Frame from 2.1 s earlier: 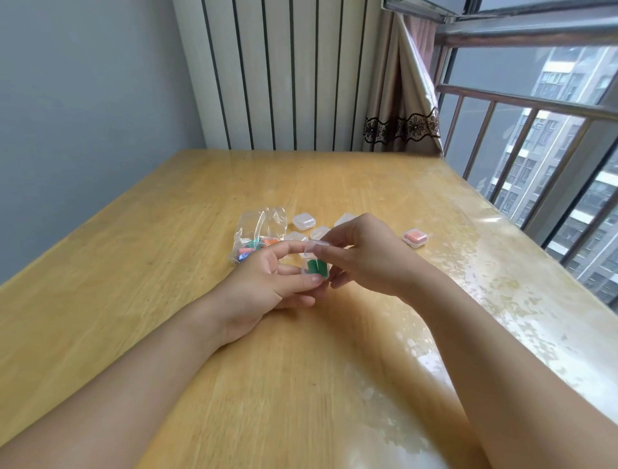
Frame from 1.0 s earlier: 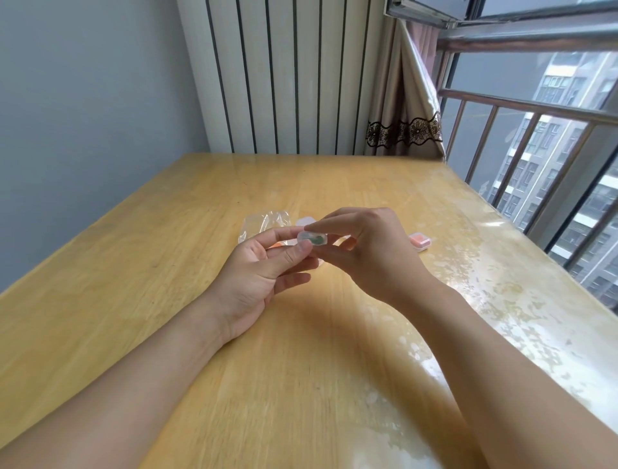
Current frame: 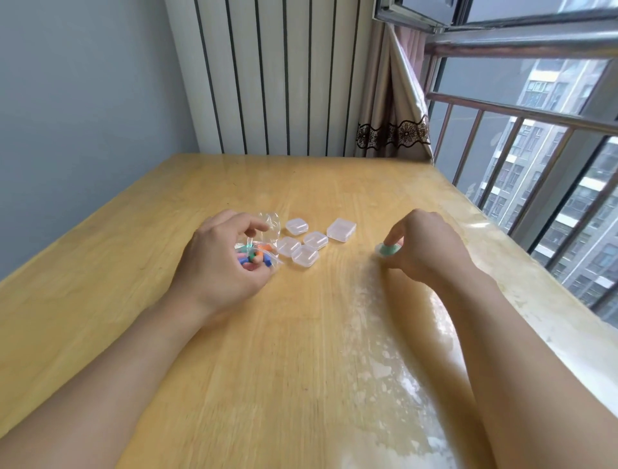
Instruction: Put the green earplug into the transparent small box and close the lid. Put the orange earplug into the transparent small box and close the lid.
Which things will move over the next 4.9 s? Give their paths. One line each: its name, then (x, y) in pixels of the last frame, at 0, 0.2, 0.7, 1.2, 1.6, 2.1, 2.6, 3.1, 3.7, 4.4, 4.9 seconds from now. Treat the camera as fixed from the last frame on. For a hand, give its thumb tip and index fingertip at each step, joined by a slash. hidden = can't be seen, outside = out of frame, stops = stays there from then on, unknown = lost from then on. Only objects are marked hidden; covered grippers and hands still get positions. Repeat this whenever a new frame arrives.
clear plastic bag of earplugs: (259, 244) (254, 247) (253, 247) (240, 227) (240, 227) (240, 227) (240, 227) (240, 227) (250, 244) (259, 243) (262, 245)
small clear hinged box: (305, 256) (305, 256) (307, 257) (284, 240) (288, 247) (294, 258) (290, 259) (314, 279) hidden hidden hidden
left hand: (266, 263)/(269, 230) (248, 267)/(242, 231) (255, 259)/(252, 258) (300, 251)/(280, 231) (297, 259)/(290, 233) (298, 272)/(298, 242) (284, 266)/(293, 248) (314, 292)/(298, 276) (262, 262)/(263, 245) (260, 258)/(266, 261) (261, 247)/(259, 244)
right hand: (389, 257)/(388, 248) (357, 242)/(366, 234) (300, 264)/(304, 251) (291, 239)/(281, 238) (293, 252)/(295, 248) (297, 260)/(304, 260) (316, 248)/(311, 256) (320, 251)/(317, 253) (276, 259)/(267, 252) (273, 258)/(273, 264) (283, 254)/(281, 271)

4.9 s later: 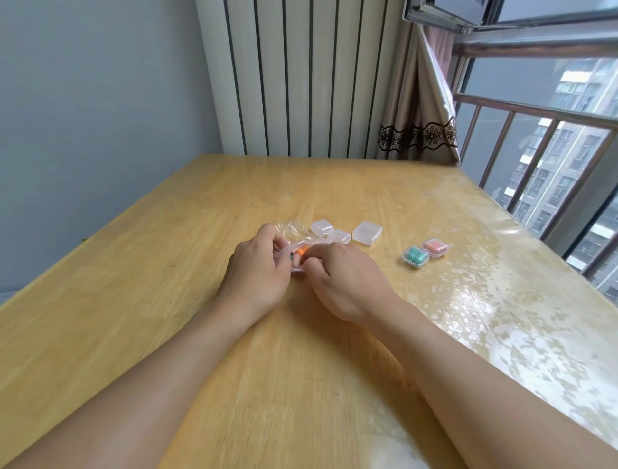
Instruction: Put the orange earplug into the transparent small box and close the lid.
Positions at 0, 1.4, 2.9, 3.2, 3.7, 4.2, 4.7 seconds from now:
clear plastic bag of earplugs: (293, 247) (298, 253) (279, 247) (279, 247) (279, 247) (279, 247) (293, 254)
orange foam earplug: hidden hidden hidden hidden (366, 271) (352, 286) (351, 277)
left hand: (288, 248)/(287, 245) (294, 251)/(295, 241) (341, 295)/(345, 282) (349, 305)/(350, 293) (351, 303)/(355, 290) (351, 300)/(347, 285) (309, 256)/(302, 227)
right hand: (311, 256)/(308, 273) (309, 250)/(316, 267) (345, 275)/(339, 279) (355, 285)/(337, 285) (370, 274)/(357, 253) (346, 286)/(350, 282) (352, 270)/(359, 252)

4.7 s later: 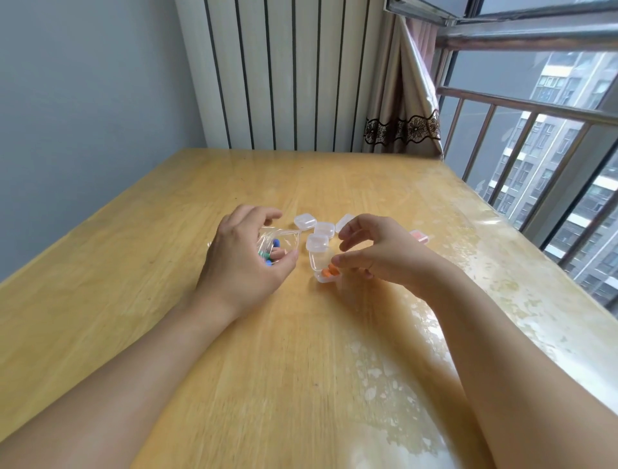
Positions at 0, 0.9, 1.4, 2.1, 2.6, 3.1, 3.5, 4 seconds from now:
clear plastic bag of earplugs: (272, 248) (239, 243) (239, 243) (239, 243) (239, 243) (239, 243) (239, 243) (282, 253)
small clear hinged box: (326, 272) (322, 281) (320, 280) (322, 273) (324, 258) (317, 243) (343, 236) (379, 235)
orange foam earplug: (333, 270) (328, 280) (325, 279) (327, 277) hidden hidden hidden hidden
left hand: (290, 249)/(283, 220) (331, 300)/(314, 275) (327, 297)/(315, 276) (326, 293)/(313, 233) (323, 278)/(317, 238) (317, 248)/(314, 242) (315, 262)/(309, 229) (297, 256)/(297, 246)
right hand: (334, 263)/(341, 244) (328, 268)/(329, 272) (329, 269)/(325, 269) (331, 267)/(322, 256) (318, 265)/(319, 258) (318, 251)/(311, 244) (340, 238)/(337, 236) (381, 228)/(377, 226)

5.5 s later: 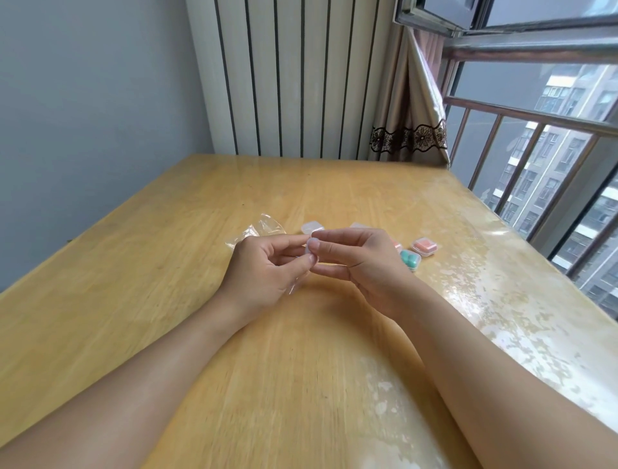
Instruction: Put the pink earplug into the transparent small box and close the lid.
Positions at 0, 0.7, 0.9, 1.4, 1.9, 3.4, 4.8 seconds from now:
clear plastic bag of earplugs: (253, 233) (253, 233) (253, 233) (289, 262) (296, 255) (295, 259) (305, 243)
small clear hinged box: (311, 249) (329, 260) (355, 264) (357, 281) stops
left hand: (311, 257)/(320, 238) (313, 261)/(320, 245) (319, 277)/(323, 255) (315, 270)/(293, 260) (296, 259)/(308, 271) (290, 257)/(290, 258) (334, 286)/(336, 269)
right hand: (314, 247)/(311, 243) (342, 253)/(329, 250) (355, 260)/(351, 250) (350, 248)/(346, 241) (306, 268)/(307, 265) (312, 265)/(313, 275) (353, 280)/(343, 274)

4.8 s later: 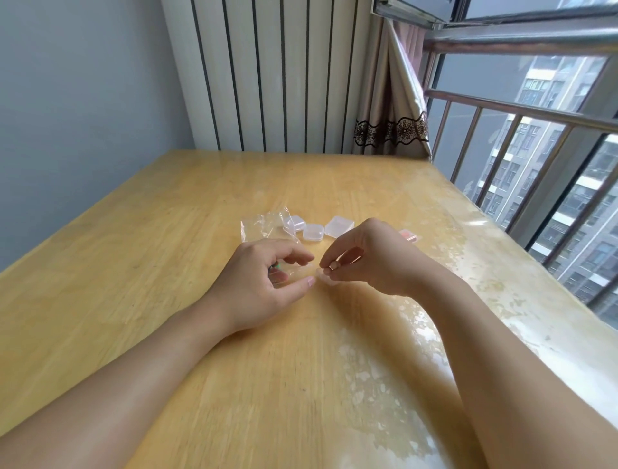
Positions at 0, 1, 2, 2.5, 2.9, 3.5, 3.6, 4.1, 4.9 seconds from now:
small clear hinged box: (329, 277) (330, 280) (330, 278) (328, 278) (328, 276) (314, 266) (313, 265) (304, 252) (308, 260)
pink foam earplug: hidden (324, 275) (324, 276) (324, 276) (324, 276) (309, 268) hidden hidden hidden
pink foam earplug: hidden hidden (332, 275) (332, 273) (332, 273) (318, 268) hidden hidden hidden
left hand: (313, 280)/(315, 263) (315, 289)/(325, 278) (315, 288)/(322, 274) (314, 290)/(322, 274) (315, 287)/(319, 273) (304, 275)/(304, 254) (304, 275)/(303, 255) (300, 259)/(303, 252) (307, 267)/(304, 258)
right hand: (333, 274)/(323, 267) (326, 281)/(326, 274) (326, 280)/(329, 271) (324, 281)/(330, 274) (335, 282)/(329, 246) (311, 279)/(311, 259) (308, 274)/(311, 259) (297, 254)/(298, 256) (306, 257)/(303, 263)

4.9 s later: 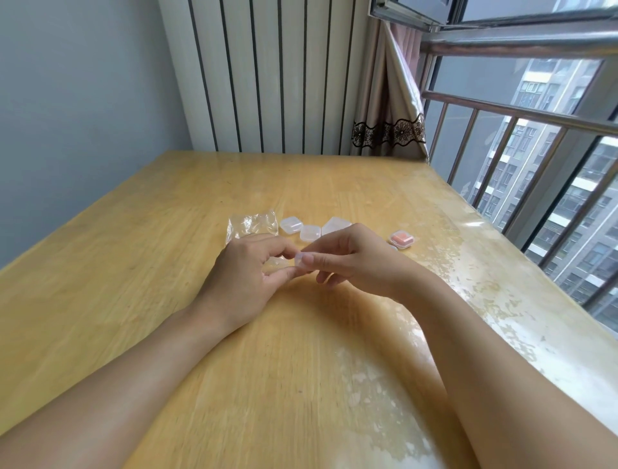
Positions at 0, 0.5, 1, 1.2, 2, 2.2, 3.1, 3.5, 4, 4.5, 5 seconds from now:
clear plastic bag of earplugs: (252, 228) (262, 245) (255, 247) (250, 247) (231, 228) (231, 228) (231, 228) (231, 228) (231, 228) (231, 228) (247, 246)
small clear hinged box: (304, 261) (370, 261) (377, 250) (380, 246) stops
small clear hinged box: (310, 233) (310, 233) (310, 233) (310, 233) (307, 256) (302, 248) (293, 259) (293, 248) (301, 253) (311, 277) (307, 281)
left hand: (304, 268)/(301, 260) (262, 270)/(271, 246) (267, 260)/(263, 235) (267, 262)/(265, 233) (298, 268)/(294, 238) (307, 267)/(303, 240) (297, 259)/(298, 259) (281, 248)/(289, 244) (284, 252)/(290, 243) (294, 270)/(292, 248) (274, 272)/(256, 229)
right hand: (303, 258)/(300, 265) (363, 265)/(376, 252) (318, 250)/(322, 229) (304, 260)/(318, 214) (307, 253)/(299, 244) (299, 241)/(292, 240) (293, 256)/(284, 256) (307, 252)/(292, 244) (320, 234)/(312, 232) (311, 251)/(314, 251) (300, 264)/(299, 250)

